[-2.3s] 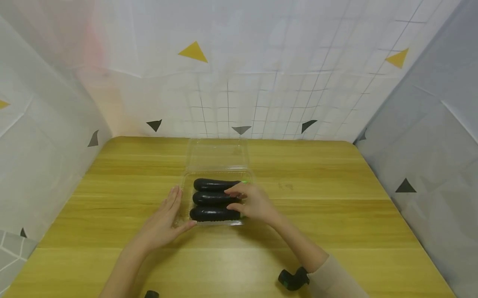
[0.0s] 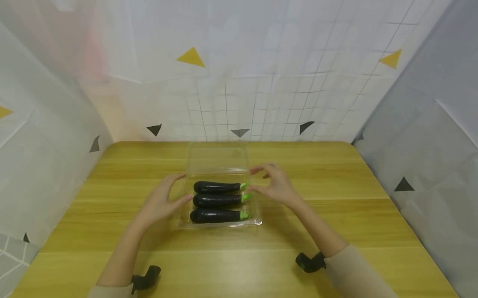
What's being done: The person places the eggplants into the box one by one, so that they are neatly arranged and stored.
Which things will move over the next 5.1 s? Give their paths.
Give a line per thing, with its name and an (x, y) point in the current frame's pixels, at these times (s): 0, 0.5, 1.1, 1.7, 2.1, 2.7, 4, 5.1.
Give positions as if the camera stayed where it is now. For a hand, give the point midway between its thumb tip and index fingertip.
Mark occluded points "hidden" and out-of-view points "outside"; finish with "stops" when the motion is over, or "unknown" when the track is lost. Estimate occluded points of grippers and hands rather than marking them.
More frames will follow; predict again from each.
left hand: (194, 185) (193, 182) (189, 173) stops
right hand: (254, 181) (256, 175) (254, 171) (253, 173) (252, 174) (252, 174) (255, 176) (257, 164)

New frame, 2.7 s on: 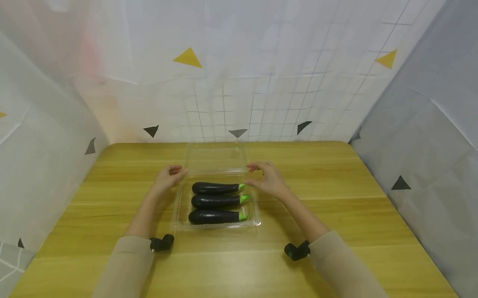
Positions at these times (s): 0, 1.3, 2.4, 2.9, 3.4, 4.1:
left hand: (189, 168) (188, 170) (188, 171) (184, 161) stops
right hand: (250, 174) (253, 176) (255, 164) (255, 165) (255, 159) (259, 152)

